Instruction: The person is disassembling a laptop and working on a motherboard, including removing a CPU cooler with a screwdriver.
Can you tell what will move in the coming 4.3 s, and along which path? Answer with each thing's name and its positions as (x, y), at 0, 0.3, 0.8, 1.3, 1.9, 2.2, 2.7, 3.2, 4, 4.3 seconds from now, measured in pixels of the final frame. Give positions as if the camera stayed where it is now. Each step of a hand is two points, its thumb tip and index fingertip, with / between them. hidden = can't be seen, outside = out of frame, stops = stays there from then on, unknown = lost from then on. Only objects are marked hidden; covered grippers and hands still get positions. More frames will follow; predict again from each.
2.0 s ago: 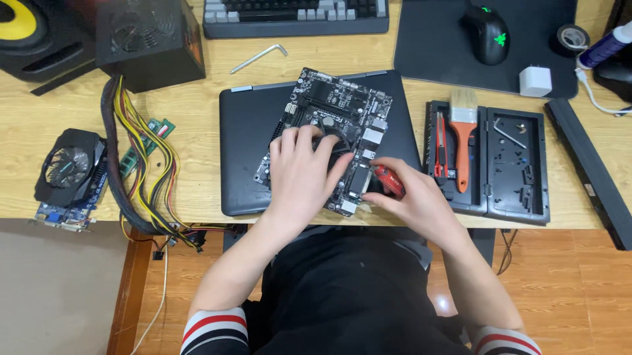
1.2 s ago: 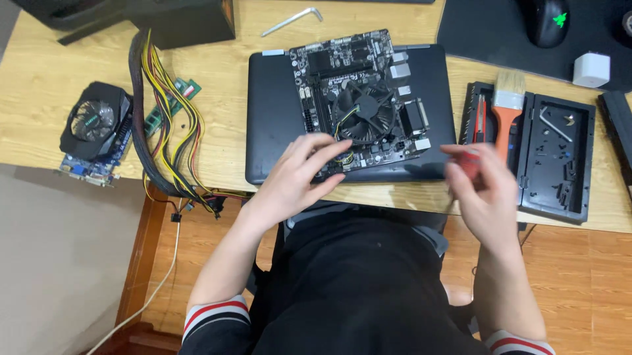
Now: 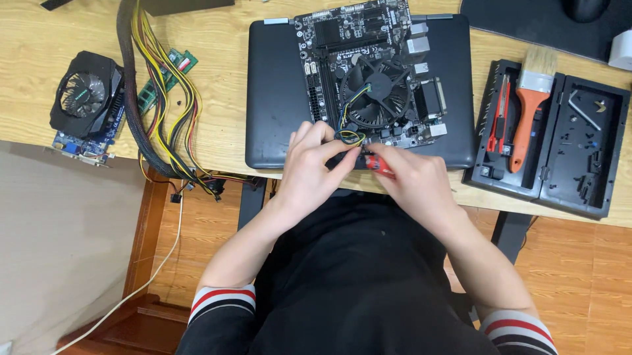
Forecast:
red screwdriver: (383, 168) (377, 179) (377, 178) (377, 180) (379, 179) (377, 180) (376, 180) (376, 181) (495, 223) (475, 216)
left hand: (356, 153)/(353, 144) (351, 153)/(348, 145) (354, 157)/(353, 146) (353, 156)/(350, 146) (355, 156)/(352, 146) (357, 158)/(352, 146) (357, 156)/(349, 149) (358, 157)/(353, 145) (385, 201)/(382, 185) (411, 227)/(423, 216)
right hand: (373, 169)/(371, 146) (371, 179)/(365, 150) (365, 172)/(367, 151) (366, 174)/(368, 154) (368, 177)/(369, 153) (366, 178)/(368, 153) (368, 177)/(368, 153) (368, 180)/(368, 153) (444, 210)/(440, 201) (525, 198)/(480, 203)

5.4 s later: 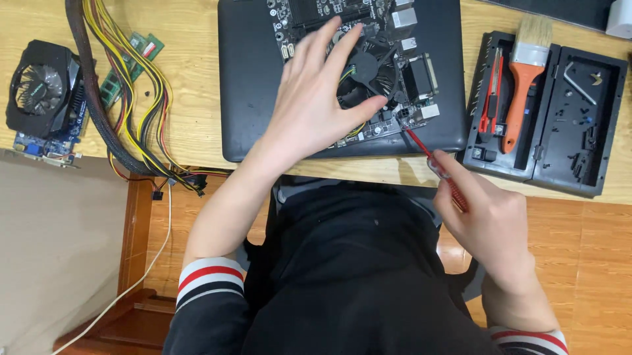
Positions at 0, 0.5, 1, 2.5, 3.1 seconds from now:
CPU cooler with black fan: (363, 75) (367, 68) (366, 66) (335, 62) (334, 67)
red screwdriver: (437, 169) (428, 152) (420, 149) (433, 128) (412, 124)
left hand: (377, 106)/(356, 28) (388, 106)/(370, 24) (386, 97)/(364, 24) (345, 97)/(349, 32) (346, 105)/(359, 40)
right hand: (444, 180)/(439, 154) (434, 168)/(431, 141) (420, 166)/(429, 139) (438, 142)/(437, 118) (417, 139)/(416, 112)

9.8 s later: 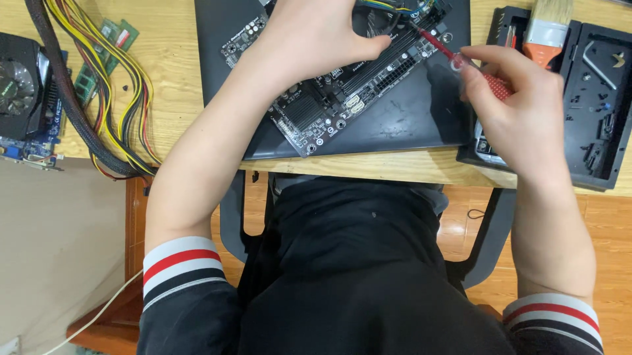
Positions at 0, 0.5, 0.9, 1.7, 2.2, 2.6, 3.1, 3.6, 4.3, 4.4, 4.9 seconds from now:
CPU cooler with black fan: (367, 12) (373, 15) (382, 29) (364, 33) (368, 29) (365, 28) outside outside (553, 42) (546, 51) (546, 80)
red screwdriver: (458, 61) (503, 27) (542, 40) stops
left hand: (383, 44)/outside (374, 55)/outside (366, 75)/outside (342, 101)/outside (348, 100)/outside (347, 98)/outside (353, 95)/outside (296, 38)/outside (248, 61)/(228, 20) (248, 73)/(224, 32) (231, 87)/(229, 95)
right hand: (462, 70)/(465, 53) (523, 48)/(525, 29) (448, 62)/outside (369, 82)/outside (371, 82)/outside (368, 84)/outside (393, 52)/outside outside (621, 20)/(523, 6) (611, 25)/(516, 13) (604, 58)/(513, 35)

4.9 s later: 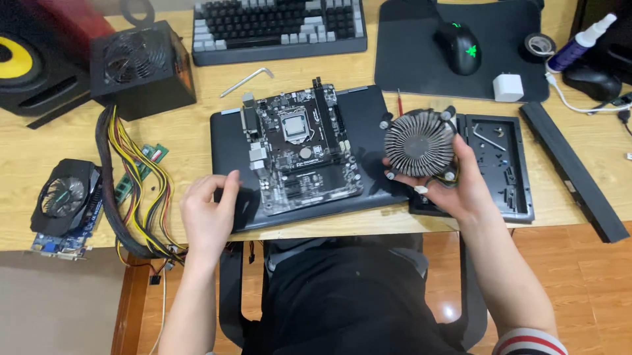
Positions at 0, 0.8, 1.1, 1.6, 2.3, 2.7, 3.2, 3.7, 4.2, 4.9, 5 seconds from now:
black motherboard: (299, 150) (312, 144) (313, 150) (300, 149) (300, 149) (300, 149) (300, 149) (300, 149) (306, 160) (297, 159) (298, 160)
CPU cooler with black fan: (420, 144) (573, 164) (613, 155) (611, 152) stops
closed black laptop: (305, 158) (305, 158) (305, 158) (305, 158) (304, 166) (282, 169) (300, 166) (311, 167) stops
left hand: (235, 176)/(233, 182) (266, 178)/(257, 147) (259, 181)/(250, 151) (236, 178)/(227, 154) (220, 184)/(207, 159) (204, 191)/(192, 167) (228, 184)/(218, 157) (224, 162)/(213, 137) (247, 178)/(242, 155) (261, 193)/(253, 168) (261, 193)/(254, 167)
right hand: (454, 131)/(409, 126) (548, 178)/(595, 149) (584, 172)/outside (584, 163)/(615, 155) (387, 194)/(389, 165) (373, 190)/(364, 170) (397, 195)/(390, 184) (432, 183)/(438, 166) (437, 183)/(443, 168) (442, 183)/(444, 169) (443, 182)/(444, 169)

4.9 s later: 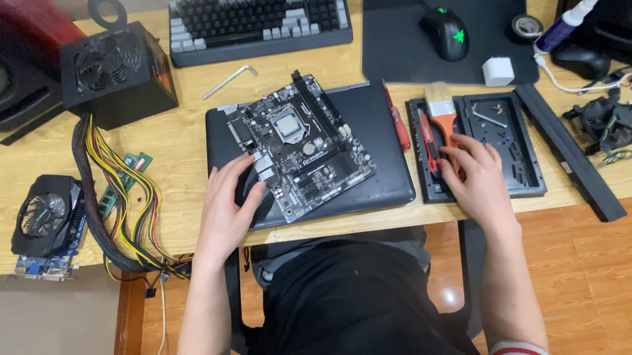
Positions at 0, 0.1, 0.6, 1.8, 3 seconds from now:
left hand: (262, 185)/(251, 160) (263, 185)/(253, 158) (268, 189)/(251, 157) (244, 261)/(232, 245) (252, 270)/(233, 251)
right hand: (444, 163)/(445, 149) (445, 163)/(446, 149) (431, 145)/(433, 134) (458, 233)/(474, 221) (454, 239)/(463, 233)

